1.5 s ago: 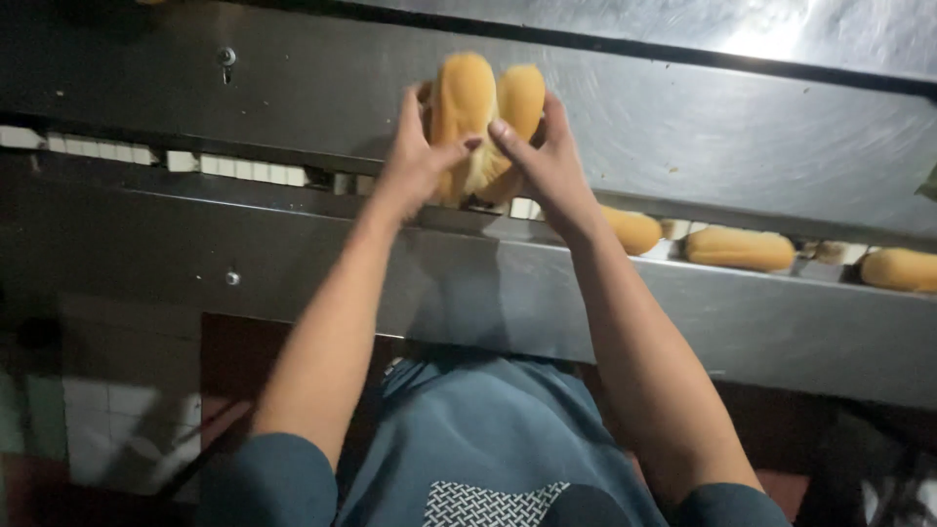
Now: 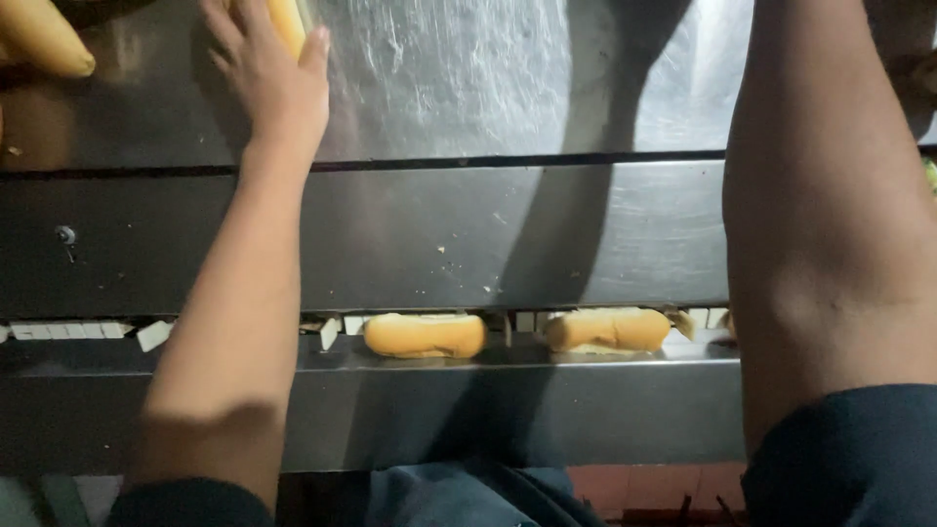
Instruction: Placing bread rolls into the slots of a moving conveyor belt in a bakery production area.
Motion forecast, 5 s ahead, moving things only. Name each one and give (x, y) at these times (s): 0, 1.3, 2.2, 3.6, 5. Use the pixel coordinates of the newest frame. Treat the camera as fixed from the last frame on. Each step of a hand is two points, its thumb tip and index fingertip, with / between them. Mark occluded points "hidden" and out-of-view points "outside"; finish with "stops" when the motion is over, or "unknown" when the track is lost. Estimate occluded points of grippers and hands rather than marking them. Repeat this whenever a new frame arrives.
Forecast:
golden bread roll: hidden (504, 357) (692, 367) (692, 367) hidden
golden bread roll: (284, 23) (309, 379) (498, 357) (498, 357) hidden
golden bread roll: hidden (296, 291) (311, 303) (462, 343) (462, 343)
golden bread roll: hidden (442, 170) (415, 206) (630, 332) (630, 332)
golden bread roll: hidden hidden hidden outside (560, 367)
golden bread roll: hidden hidden hidden (168, 53) (191, 120)
left hand: (317, 35)/outside (291, 413)/(307, 360) (317, 312)/(316, 277) unknown

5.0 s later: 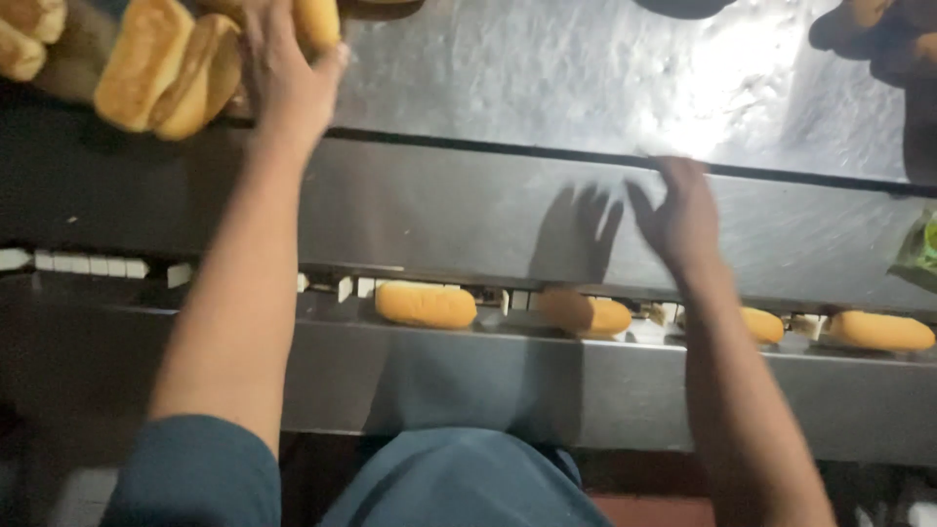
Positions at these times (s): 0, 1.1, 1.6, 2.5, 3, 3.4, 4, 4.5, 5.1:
golden bread roll: (315, 23) (280, 329) (511, 336) stops
golden bread roll: hidden (466, 296) (912, 325) (912, 325) (912, 325) (912, 325) (912, 325) (912, 325) hidden
golden bread roll: hidden (482, 99) (482, 99) (394, 257) (430, 310) (515, 299) (647, 331) (776, 345) (776, 345)
curved golden bread roll: (142, 62) (142, 62) (142, 62) (153, 205) (211, 274) (274, 297) (432, 375) (525, 359) (614, 387)
golden bread roll: (199, 79) (199, 79) (199, 79) (244, 187) (297, 250) (367, 281) (494, 353) (668, 325) (665, 342)
golden bread roll: hidden hidden hidden hidden hidden (270, 236) (270, 236) (270, 236) (426, 257)
left hand: (344, 55)/outside (284, 323)/(298, 279) (346, 260)/(353, 230) (133, 197)/(170, 175) (204, 243)/(246, 220) (286, 257)/(326, 236) (397, 324)/(429, 296) (433, 301)/(410, 281) (505, 319)/(464, 319)
right hand: (631, 184)/(641, 155) (485, 330)/(480, 277) (553, 265)/(561, 239) (434, 277)/(434, 242) (451, 321)/(450, 283) (524, 319)/(531, 294) (615, 338)/(631, 298) (650, 349)/(669, 286) (631, 341)/(637, 293)

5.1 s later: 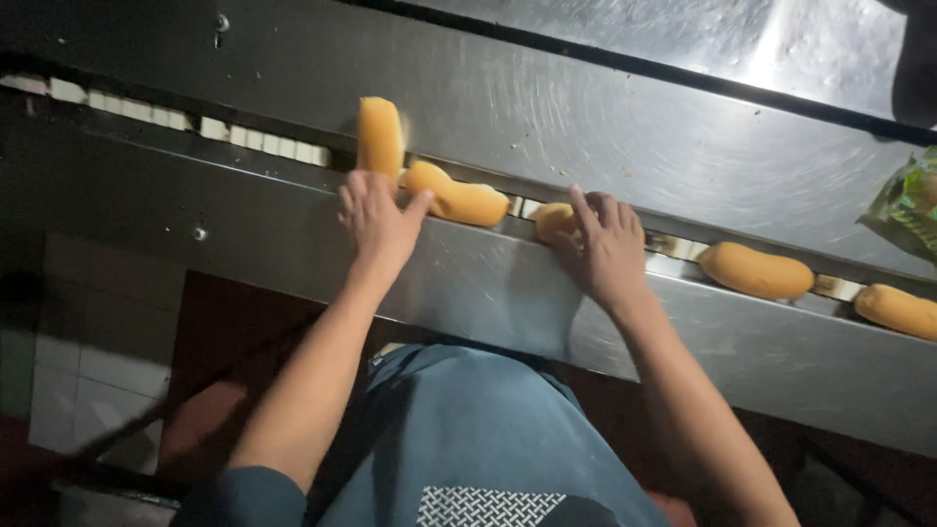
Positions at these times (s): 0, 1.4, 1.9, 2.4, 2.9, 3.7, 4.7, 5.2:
curved golden bread roll: (457, 195) (717, 216) (717, 216) (717, 216) hidden hidden hidden hidden
golden bread roll: (568, 224) (814, 265) (814, 265) hidden hidden hidden hidden hidden
golden bread roll: (381, 142) (563, 166) (563, 166) (563, 166) (563, 166) hidden hidden hidden
golden bread roll: hidden outside (286, 114) (305, 130) (318, 130) stops
golden bread roll: hidden outside (459, 141) (473, 168) (511, 175) (511, 175) hidden hidden
golden bread roll: hidden (526, 39) (526, 39) (526, 39) (504, 55) (371, 180) (446, 155) (446, 155)
golden bread roll: hidden outside outside outside outside (217, 137) (330, 132) (330, 132)
golden bread roll: hidden hidden outside outside outside outside (435, 111) (381, 176)
golden bread roll: hidden outside outside outside outside outside (290, 100) (294, 165)
left hand: (433, 197)/(394, 191) (495, 57)/(470, 21) (331, 158)/(318, 98) (367, 186)/(395, 160) (393, 28)/outside (232, 152)/(238, 118) (265, 112)/(258, 69) (240, 161)/(248, 134)
right hand: (553, 240)/(564, 190) (599, 41)/(635, 38) (508, 210)/(524, 150) (523, 225)/(523, 189) (518, 107)/(531, 57) (421, 202)/(424, 174) (435, 135)/(435, 100) (374, 197)/(372, 165)

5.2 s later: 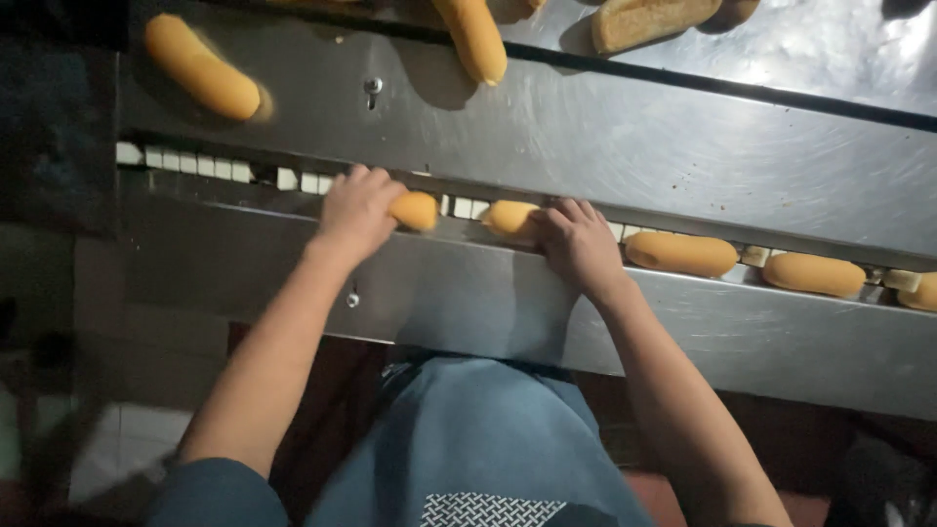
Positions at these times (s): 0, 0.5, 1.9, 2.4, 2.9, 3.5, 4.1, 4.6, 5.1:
golden bread roll: (520, 220) (884, 265) (884, 265) (884, 265) (884, 265) hidden hidden hidden hidden
golden bread roll: (403, 209) (718, 264) (718, 264) (718, 264) (718, 264) (718, 264) hidden hidden hidden
golden bread roll: (202, 67) (194, 49) (390, 205) (602, 204) stops
golden bread roll: (471, 35) (471, 35) (471, 35) (470, 16) (424, 143) (289, 187) (415, 197) (504, 203) (624, 205)
golden bread roll: (654, 22) (651, 9) (509, 217) (738, 224) (738, 224) (738, 224) (738, 224) (738, 224) hidden
golden bread roll: hidden hidden (737, 9) outside (659, 48) (451, 195) (582, 197) outside outside
golden bread roll: hidden hidden hidden hidden hidden hidden hidden outside (839, 100)
left hand: (391, 221)/(400, 193) (307, 68)/(240, 24) (380, 216)/(386, 184) (502, 39)/outside (413, 165)/(406, 143) (269, 205)/(270, 167) (381, 204)/(400, 186) (470, 208)/(491, 194) (676, 129)/(678, 90)
right hand: (542, 247)/(540, 216) (653, 56)/outside (523, 241)/(526, 199) (745, 3)/outside (630, 104)/(677, 39) (506, 230)/(489, 194) (607, 242)/(603, 207) outside (896, 126)/(908, 133)

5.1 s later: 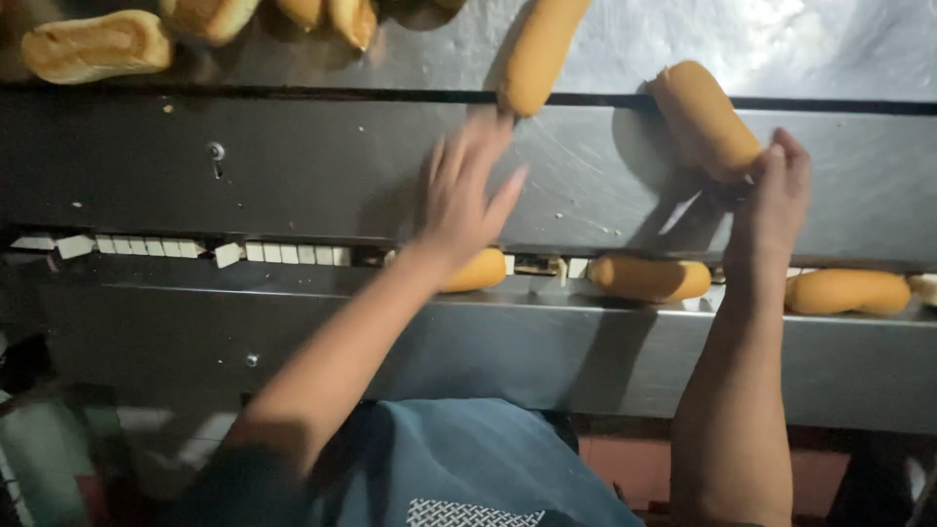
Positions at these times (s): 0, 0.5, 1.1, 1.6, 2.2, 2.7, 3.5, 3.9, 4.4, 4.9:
golden bread roll: (466, 269) (541, 279) (657, 297) (657, 297) (657, 297) (657, 297) hidden hidden hidden hidden
golden bread roll: (545, 51) (482, 108) (332, 283) (434, 326) (775, 354) stops
golden bread roll: (709, 117) (696, 126) (696, 126) (644, 254) outside outside outside outside hidden hidden
golden bread roll: hidden hidden hidden hidden hidden hidden (431, 306) (690, 266) stops
golden bread roll: hidden hidden hidden hidden hidden outside (555, 317) (865, 268) stops
golden bread roll: hidden hidden hidden hidden hidden hidden hidden hidden outside (414, 228)
left hand: (516, 176)/(506, 136) (481, 150)/(457, 83) (346, 307)/(318, 246) (424, 329)/(428, 279) (569, 196)/(566, 159) unknown
right hand: (765, 152)/(779, 160) (585, 302)/(589, 276) (686, 301)/(687, 253) (660, 274)/(660, 220) (782, 205)/(819, 176) (809, 20)/outside (591, 310)/(591, 276) (677, 184)/(702, 157) outside (643, 185)/(639, 130)

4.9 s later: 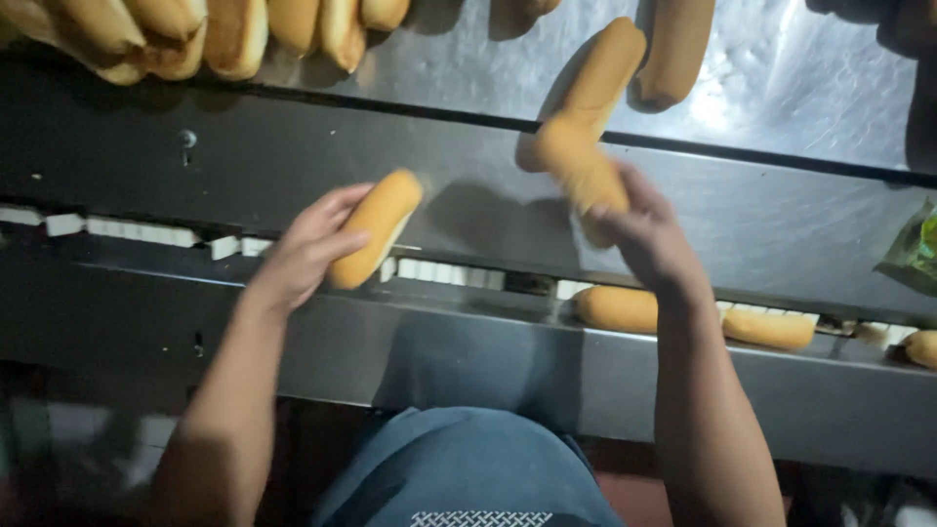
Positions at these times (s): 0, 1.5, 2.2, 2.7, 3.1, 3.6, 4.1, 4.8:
golden bread roll: (375, 227) (803, 360) (803, 360) (803, 360) (803, 360) (803, 360) hidden hidden
golden bread roll: (583, 176) (853, 345) (853, 345) (853, 345) hidden hidden hidden hidden
golden bread roll: (603, 73) (514, 166) (478, 322) (684, 343) stops
golden bread roll: (676, 47) (676, 47) (676, 47) (668, 85) (583, 103) (411, 311) (631, 345) (631, 345)
golden bread roll: hidden (367, 147) (338, 306) (529, 326) (529, 326) (529, 326) (657, 331) (806, 358)
golden bread roll: (343, 32) (343, 32) (343, 32) (357, 42) (398, 130) (248, 289) (338, 299) (463, 329)
left hand: (370, 236)/(372, 186) (391, 186)/(366, 125) (359, 284)/(357, 250) (396, 55)/(341, 3) (391, 166)/(373, 120) (259, 281)/(261, 241) (355, 278)/(356, 239) (358, 134)/(331, 79)
right hand: (589, 207)/(591, 158) (532, 226)/(539, 163) (528, 323)/(518, 286) (661, 107)/(736, 68) (601, 154)/(618, 113) (475, 310)/(461, 272) (614, 321)/(626, 281) (528, 93)/(546, 50)

